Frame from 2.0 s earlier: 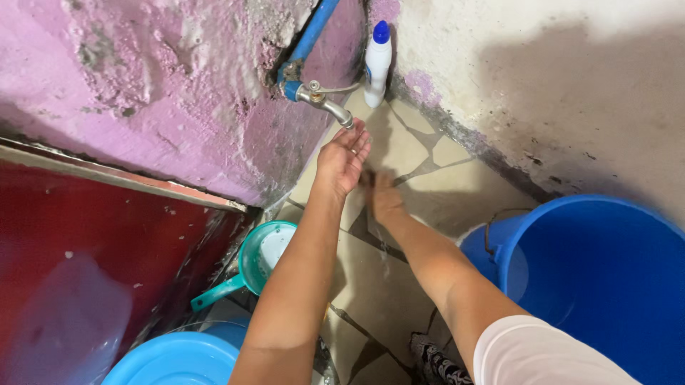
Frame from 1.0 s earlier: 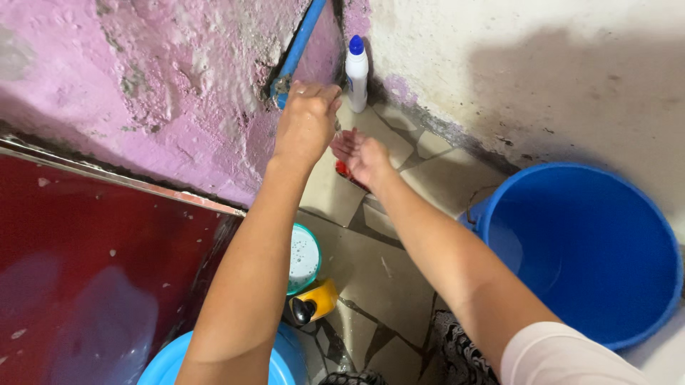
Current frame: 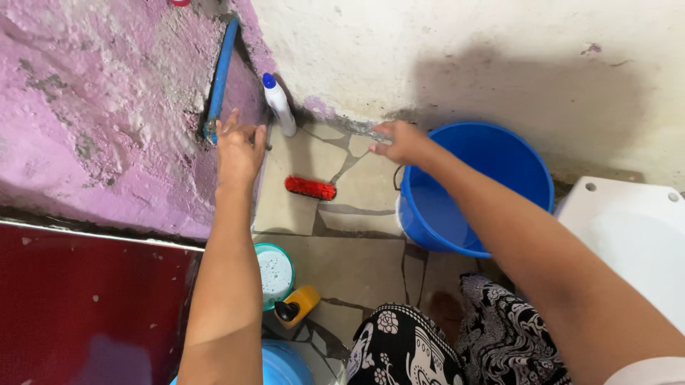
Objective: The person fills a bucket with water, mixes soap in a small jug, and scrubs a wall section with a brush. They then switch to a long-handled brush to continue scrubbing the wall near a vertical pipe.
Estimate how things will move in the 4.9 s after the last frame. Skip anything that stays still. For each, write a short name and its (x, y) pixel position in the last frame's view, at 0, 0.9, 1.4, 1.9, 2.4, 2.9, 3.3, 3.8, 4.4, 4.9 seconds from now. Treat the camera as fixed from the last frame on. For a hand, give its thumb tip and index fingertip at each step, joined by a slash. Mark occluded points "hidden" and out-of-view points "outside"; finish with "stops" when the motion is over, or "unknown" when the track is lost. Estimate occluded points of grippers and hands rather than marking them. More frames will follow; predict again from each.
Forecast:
black scrub brush with red bristles: (310, 188) (310, 188) (325, 192) (350, 263) (346, 257) (346, 257) (346, 257) (346, 257) (342, 251) (360, 214)
open dark blue bucket: (476, 189) (476, 189) (476, 189) (476, 189) (491, 187) (429, 173) (353, 154) (313, 146) (308, 143) (308, 143)
left hand: (265, 128)/(259, 130) (340, 195)/(339, 172) (340, 203)/(339, 199) (385, 263)/(373, 245) (433, 214)/(433, 207) (387, 215)/(387, 204) (332, 202)/(335, 200) (293, 192)/(295, 192) (262, 196)/(270, 203) (294, 192)/(300, 190)
right hand: (373, 150)/(376, 129) (398, 155)/(396, 160) (404, 161)/(400, 167) (402, 156)/(405, 162) (399, 138)/(392, 135) (417, 102)/(412, 80) (409, 139)/(408, 114) (385, 130)/(380, 125) (364, 257)/(346, 239) (367, 244)/(355, 226)

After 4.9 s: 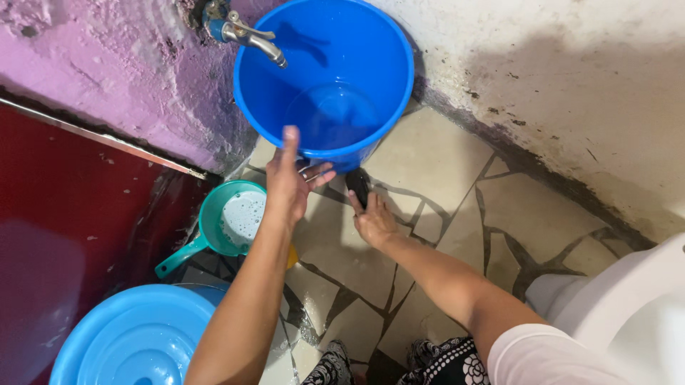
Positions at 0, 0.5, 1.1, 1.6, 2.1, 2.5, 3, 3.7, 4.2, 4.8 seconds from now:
black scrub brush with red bristles: (360, 190) (464, 161) (444, 168) (531, 168) (516, 159) (491, 165) (418, 172) (337, 263) (383, 237) (373, 230)
yellow pump soap bottle: (291, 256) (291, 256) (291, 256) (291, 256) (291, 256) (291, 256) (291, 256) (272, 251) (321, 197) (350, 184)
left hand: (289, 137)/(300, 138) (290, 131)/(278, 118) (273, 151)/(290, 148) (267, 161)/(297, 167) (309, 187)/(308, 187) (304, 202)/(293, 193) (311, 269)/(300, 242) (313, 236)/(305, 227) (354, 195)/(351, 183) (326, 192)/(315, 191)
right hand: (358, 222)/(351, 197) (431, 165)/(443, 171) (426, 186)/(441, 174) (488, 170)/(489, 178) (468, 165)/(473, 166) (449, 169)/(468, 163) (412, 194)/(413, 162) (355, 254)/(354, 233) (401, 242)/(376, 228) (409, 230)/(380, 214)

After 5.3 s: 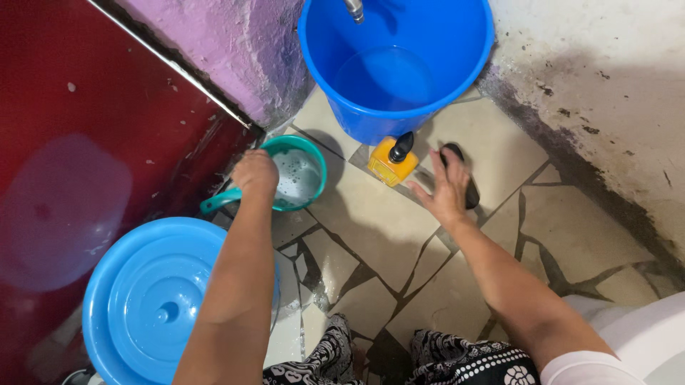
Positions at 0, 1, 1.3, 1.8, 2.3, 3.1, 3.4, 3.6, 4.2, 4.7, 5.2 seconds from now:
black scrub brush with red bristles: (462, 175) (462, 175) (462, 175) (462, 175) (462, 175) (462, 175) (441, 170) (440, 167) (359, 187) outside hidden
teal plastic dipper with handle: (290, 173) (343, 182) (343, 182) (343, 182) (343, 182) (343, 182) (343, 182) (343, 182) (369, 182) (517, 158) hidden
yellow pump soap bottle: (393, 161) (422, 188) (421, 203) (411, 206) (404, 208) (279, 121) (286, 133) (279, 124) stops
left hand: (259, 158)/(254, 159) (429, 191)/(406, 163) (420, 192)/(398, 182) (420, 192)/(394, 187) (416, 193)/(386, 181) (304, 121)/(275, 104) (308, 133)/(274, 124) (319, 148)/(273, 147) (351, 192)/(337, 198) (449, 181)/(416, 199) outside
right hand: (414, 185)/(434, 151) (420, 183)/(419, 133) (392, 201)/(389, 135) (374, 197)/(358, 159) (365, 196)/(351, 163) (427, 163)/(431, 147) (447, 192)/(454, 160) (455, 184)/(455, 153) (382, 198)/(370, 177) (473, 185)/(453, 161) outside

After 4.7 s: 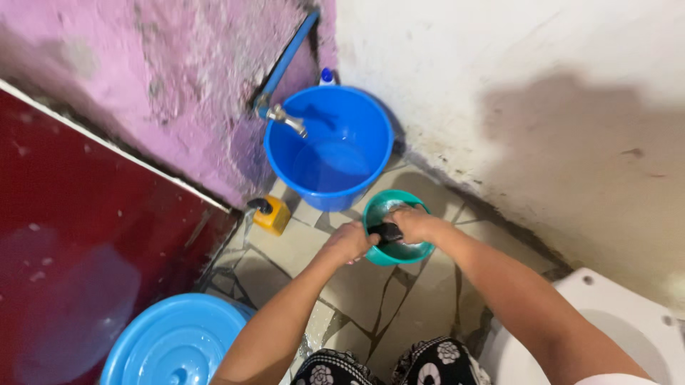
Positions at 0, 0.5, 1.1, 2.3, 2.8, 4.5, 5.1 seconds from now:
black scrub brush with red bristles: (386, 232) (513, 212) hidden hidden hidden hidden hidden
teal plastic dipper with handle: (397, 227) outside hidden hidden hidden hidden hidden
left hand: (380, 239)/(361, 253) (530, 245)/(459, 255) unknown
right hand: (401, 236)/(386, 221) (523, 210)/(493, 189) unknown

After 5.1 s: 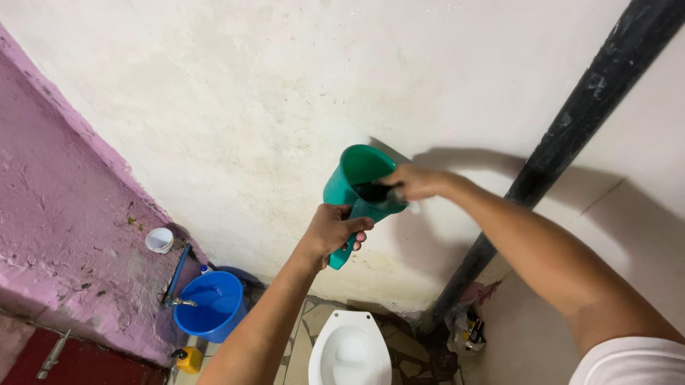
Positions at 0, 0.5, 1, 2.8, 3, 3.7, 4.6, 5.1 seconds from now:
black scrub brush with red bristles: (377, 192) (367, 39) (386, 9) hidden (492, 25) (452, 157) (552, 19) (580, 31)
teal plastic dipper with handle: (366, 185) (345, 185) (305, 205) (353, 186) (373, 181) (450, 176) (402, 182) (400, 189)
left hand: (372, 221)/(369, 227) (345, 224)/(347, 227) (312, 244)/(314, 247) (350, 231)/(351, 233) (368, 227)/(369, 228) (444, 208)/(440, 216) (396, 216)/(397, 223) (393, 225)/(392, 234)
right hand: (397, 191)/(374, 180) (392, 77)/(374, 57) (370, 40)/(355, 13) (519, 2)/(527, 11) (476, 67)/(493, 36) (471, 160)/(453, 145) (505, 64)/(552, 38) (528, 63)/(583, 41)

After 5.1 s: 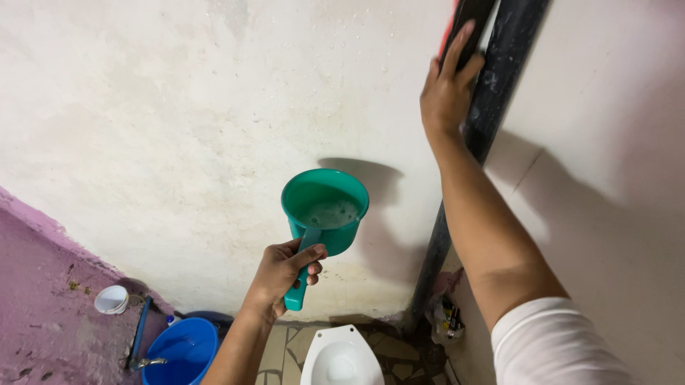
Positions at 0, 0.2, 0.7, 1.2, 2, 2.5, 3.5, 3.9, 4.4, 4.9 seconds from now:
black scrub brush with red bristles: (467, 30) (420, 148) (387, 106) (423, 59) (382, 154) (343, 228) (371, 188) (323, 178) (297, 169) (258, 136)
teal plastic dipper with handle: (324, 209) (323, 210) (320, 210) (313, 213) (312, 226) (332, 231) (288, 247) (269, 263) (248, 276) (237, 293)
left hand: (322, 246)/(325, 255) (322, 250)/(324, 257) (324, 254)/(325, 255) (318, 258)/(319, 262) (315, 271)/(317, 271) (333, 277)/(334, 284) (292, 287)/(294, 299) (274, 306)/(277, 318) (257, 323)/(262, 331) (247, 344)/(252, 352)
right hand: (432, 65)/(469, 39) (405, 168)/(423, 141) (407, 135)/(387, 113) (424, 91)/(419, 63) (406, 171)/(378, 155) (367, 232)/(340, 228) (392, 188)/(364, 193) (347, 190)/(324, 181) (322, 181)/(299, 171) (289, 155)/(262, 144)

